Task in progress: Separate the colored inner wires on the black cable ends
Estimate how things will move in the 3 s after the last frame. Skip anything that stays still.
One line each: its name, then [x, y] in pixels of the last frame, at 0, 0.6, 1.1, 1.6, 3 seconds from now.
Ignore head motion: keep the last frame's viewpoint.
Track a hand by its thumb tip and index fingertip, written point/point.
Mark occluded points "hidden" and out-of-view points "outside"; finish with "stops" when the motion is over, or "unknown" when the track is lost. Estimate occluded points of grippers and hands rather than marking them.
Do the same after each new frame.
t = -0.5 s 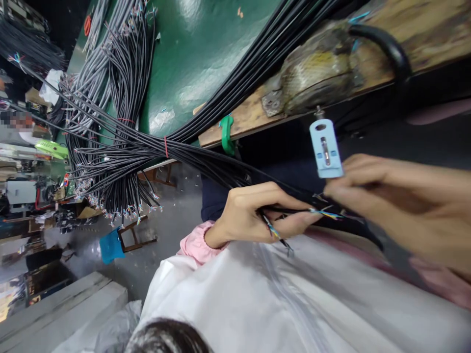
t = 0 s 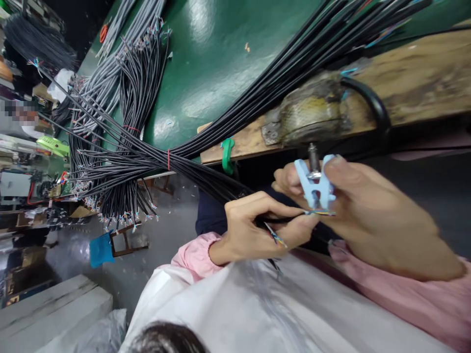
left hand: [344, 233]/[301, 221] [347, 242]/[307, 223] [315, 268]/[310, 254] [317, 235]/[304, 224] [291, 241]/[302, 257]
right hand: [320, 163]/[295, 188] [410, 176]/[335, 217] [296, 202]/[320, 206] [340, 223]/[344, 226] [322, 232]/[316, 241]

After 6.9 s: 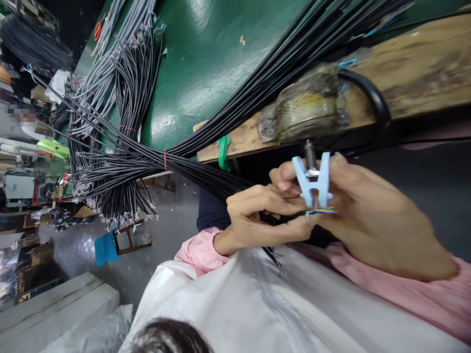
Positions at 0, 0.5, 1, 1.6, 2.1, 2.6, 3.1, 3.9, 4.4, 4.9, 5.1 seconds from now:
black cable bundle with red tie: [166, 159] [166, 160] [166, 159] [166, 164] [165, 168] [170, 167] stops
left hand: [344, 239]/[293, 218] [331, 240]/[287, 221] [308, 239]/[297, 230] [230, 126]/[221, 112] [274, 122]/[262, 108] [261, 249]/[262, 216] [267, 236]/[274, 224] [274, 226]/[277, 221] [274, 225]/[277, 222] [291, 226]/[281, 214] [284, 228]/[288, 213]

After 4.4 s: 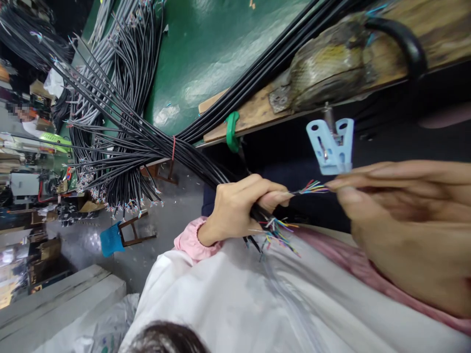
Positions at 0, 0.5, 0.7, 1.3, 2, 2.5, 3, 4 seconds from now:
left hand: [286, 196]/[288, 198] [304, 199]/[292, 190] [296, 204]/[299, 190] [335, 211]/[313, 200] [345, 190]/[317, 175] [343, 190]/[315, 181] [349, 202]/[312, 185] [300, 207]/[296, 201]
right hand: [318, 183]/[338, 183] [313, 185]/[306, 193] [319, 188]/[311, 196] [371, 126]/[312, 154] [390, 89]/[312, 158] [335, 163]/[320, 184] [357, 161]/[327, 183] [268, 214]/[275, 220]

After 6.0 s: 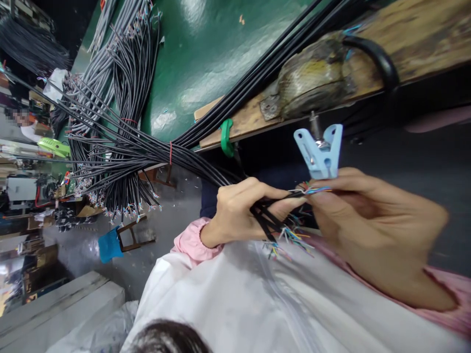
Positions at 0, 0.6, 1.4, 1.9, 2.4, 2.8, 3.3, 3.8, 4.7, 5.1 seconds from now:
left hand: [311, 212]/[288, 198] [287, 213]/[303, 210] [305, 217]/[301, 209] [341, 208]/[300, 200] [343, 207]/[302, 198] [289, 198]/[289, 196] [289, 209]/[294, 196] [294, 203]/[296, 194] [302, 195]/[284, 195] [299, 191]/[285, 195]

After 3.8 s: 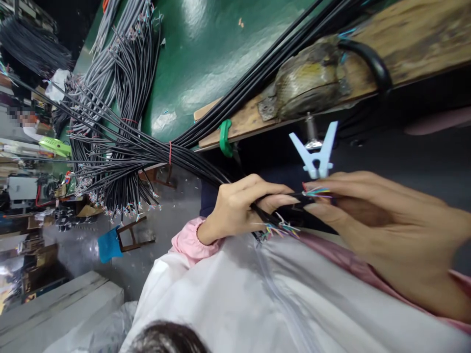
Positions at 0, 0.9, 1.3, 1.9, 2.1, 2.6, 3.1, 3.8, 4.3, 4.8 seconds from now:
left hand: [290, 202]/[293, 194] [297, 194]/[281, 194] [295, 190]/[282, 194] [297, 190]/[279, 194] [299, 189]/[279, 196] [290, 180]/[279, 192] [304, 189]/[278, 192] [290, 202]/[291, 197] [275, 216]/[264, 222] [304, 217]/[282, 213]
right hand: [289, 196]/[296, 200] [316, 184]/[315, 191] [289, 184]/[310, 185] [293, 189]/[315, 174] [288, 177]/[308, 174] [297, 183]/[303, 177] [291, 180]/[294, 172] [273, 201]/[315, 186] [283, 201]/[283, 208] [311, 199]/[306, 198]

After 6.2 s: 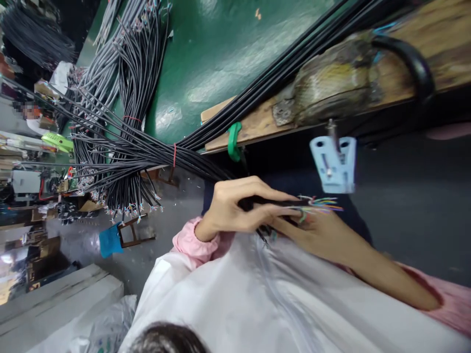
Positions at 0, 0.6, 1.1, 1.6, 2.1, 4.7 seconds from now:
left hand: [294, 213]/[288, 204] [316, 223]/[288, 209] [319, 220]/[285, 206] [324, 216]/[288, 203] [320, 213]/[299, 192] [374, 216]/[312, 207]

